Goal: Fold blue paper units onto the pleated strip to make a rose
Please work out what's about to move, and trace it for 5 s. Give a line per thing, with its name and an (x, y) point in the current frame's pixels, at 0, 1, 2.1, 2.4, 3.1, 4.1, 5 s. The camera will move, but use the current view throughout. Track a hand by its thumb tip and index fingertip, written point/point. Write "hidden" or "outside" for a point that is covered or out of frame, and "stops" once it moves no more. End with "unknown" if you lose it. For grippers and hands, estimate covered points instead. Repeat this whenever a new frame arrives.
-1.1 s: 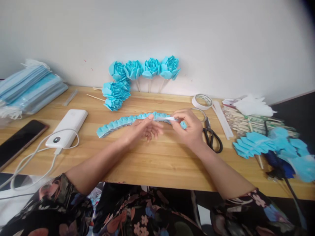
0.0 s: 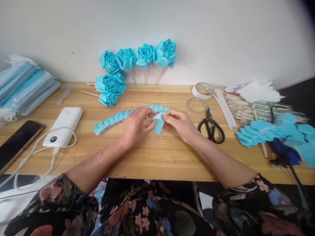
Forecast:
small blue paper square: (158, 123) (159, 126) (158, 123) (160, 121) (155, 112) stops
left hand: (154, 120)/(154, 116) (151, 120)/(151, 123) (155, 116)/(151, 118) (151, 109)/(149, 113) (155, 116)/(152, 118) (149, 112)/(154, 111) (156, 115)/(157, 117)
right hand: (161, 116)/(164, 122) (156, 124)/(162, 129) (157, 123)/(162, 128) (160, 120)/(161, 124) (161, 117)/(157, 109) (170, 116)/(161, 111) (161, 118)/(162, 119)

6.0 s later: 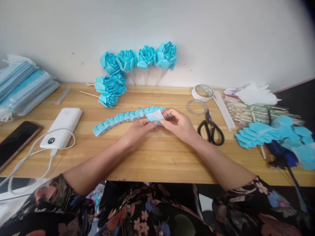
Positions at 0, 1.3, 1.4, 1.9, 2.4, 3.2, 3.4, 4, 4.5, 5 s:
small blue paper square: (155, 117) (164, 125) (163, 125) (158, 127) (158, 128) (155, 120) (156, 120) stops
left hand: (159, 122)/(163, 124) (161, 126)/(158, 130) (161, 124)/(157, 129) (159, 121)/(155, 126) (159, 120)/(158, 125) (154, 114)/(152, 118) (155, 115)/(153, 119) (155, 116)/(153, 121) (156, 114)/(155, 119) (160, 121)/(157, 123)
right hand: (160, 122)/(162, 121) (163, 119)/(165, 119) (164, 120)/(165, 118) (166, 125)/(162, 126) (165, 125)/(161, 125) (159, 119)/(155, 119) (156, 123)/(154, 120) (158, 123)/(162, 127) (160, 121)/(166, 126) (158, 122)/(164, 127)

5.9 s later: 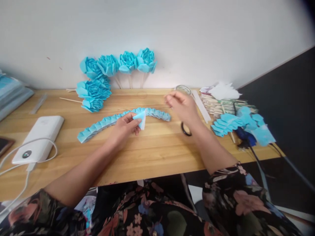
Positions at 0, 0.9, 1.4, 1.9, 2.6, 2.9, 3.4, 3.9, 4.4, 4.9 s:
small blue paper square: (141, 119) (151, 131) (158, 139) (158, 137) (156, 133) (157, 134) (156, 132) (155, 134) (149, 127) (147, 124)
thin, nearly empty tape roll: hidden (161, 117) (156, 124) (155, 122) (151, 117) (152, 119) (151, 117) (150, 118) (151, 118) (149, 114)
black-handled scissors: (186, 128) (186, 128) (186, 128) (186, 128) (186, 128) (186, 128) (186, 128) (186, 128) (186, 128) (190, 121)
left hand: (143, 119)/(139, 121) (148, 134)/(145, 135) (150, 140)/(151, 143) (150, 138)/(151, 140) (150, 135)/(152, 140) (151, 138)/(150, 144) (148, 133)/(149, 137) (149, 135)/(150, 139) (145, 129)/(142, 133) (144, 126)/(140, 130)
right hand: (166, 97)/(164, 100) (172, 121)/(170, 122) (165, 131)/(167, 132) (172, 129)/(162, 130) (165, 127)/(162, 129) (166, 127)/(163, 132) (167, 126)/(166, 131) (166, 125)/(163, 128) (182, 124)/(178, 125) (190, 122)/(191, 116)

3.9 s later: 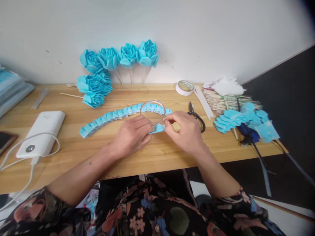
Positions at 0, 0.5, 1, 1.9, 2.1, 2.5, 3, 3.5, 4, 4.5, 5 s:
small blue paper square: (157, 129) (152, 122) (149, 119) (146, 123) (148, 125) (149, 127) (149, 126) (150, 125) (149, 125) (149, 129) (149, 128)
thin, nearly empty tape roll: (153, 113) (153, 113) (151, 109) (156, 114) (158, 116) (156, 118) (156, 117) (156, 116) (156, 115) (158, 119) (159, 117)
black-handled scissors: (194, 116) (194, 116) (192, 117) (185, 156) (180, 150) (178, 144) (176, 145) (177, 147) (186, 151) (182, 144) (184, 144)
left hand: (152, 131)/(153, 135) (147, 124)/(145, 128) (146, 122)/(142, 126) (148, 127)/(142, 126) (151, 130)/(142, 127) (151, 129)/(144, 129) (151, 129)/(143, 127) (151, 128)/(143, 128) (150, 129)/(143, 127) (150, 132)/(144, 131) (150, 133)/(144, 131)
right hand: (168, 121)/(165, 123) (185, 120)/(181, 121) (193, 118)/(194, 112) (194, 152)/(161, 152) (181, 143)/(157, 145) (177, 138)/(155, 139) (172, 139)/(154, 141) (177, 141)/(155, 147) (204, 140)/(165, 149) (190, 131)/(160, 143) (188, 126)/(164, 144)

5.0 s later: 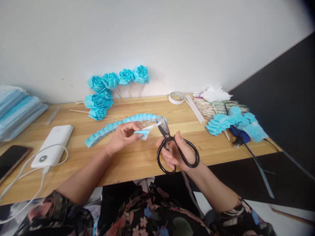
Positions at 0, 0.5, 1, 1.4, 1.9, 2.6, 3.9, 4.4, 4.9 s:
small blue paper square: (143, 134) (143, 134) (144, 134) (147, 135) (151, 141) (152, 141) (139, 132) stops
black-handled scissors: (172, 144) (172, 145) (168, 151) (186, 133) (174, 134) (172, 136) (178, 149) (175, 145) (175, 146)
left hand: (145, 137)/(140, 137) (144, 136)/(139, 136) (143, 135)/(139, 134) (146, 137)/(142, 137) (148, 141)/(146, 143) (148, 141)/(145, 143) (139, 134)/(135, 134) stops
right hand: (175, 130)/(156, 146) (173, 132)/(156, 147) (184, 143)/(153, 156) (169, 133)/(171, 125) (166, 131)/(163, 125) (167, 133)/(163, 125) (179, 143)/(162, 151) (175, 134)/(162, 146) (174, 135)/(160, 149)

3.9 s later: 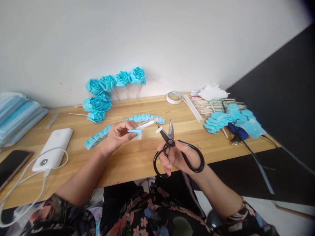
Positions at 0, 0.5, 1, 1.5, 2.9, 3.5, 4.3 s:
small blue paper square: (136, 133) (137, 135) (137, 134) (137, 131) (171, 98) (168, 182) (172, 174)
thin, nearly empty tape roll: (146, 125) (147, 126) (147, 125) (144, 123) (182, 116) stops
black-handled scissors: (174, 148) (172, 145) (172, 146) (175, 152) (187, 152) (169, 150) (168, 152)
left hand: (137, 135)/(133, 135) (138, 137)/(132, 136) (137, 136)/(133, 135) (138, 134)/(134, 134) (170, 100)/(168, 101) (160, 180)/(160, 185) (166, 174)/(170, 174)
right hand: (175, 142)/(159, 150) (172, 134)/(160, 145) (170, 134)/(157, 149) (173, 163)/(158, 150) (187, 150)/(189, 156) (163, 137)/(162, 140) (158, 136)/(159, 139)

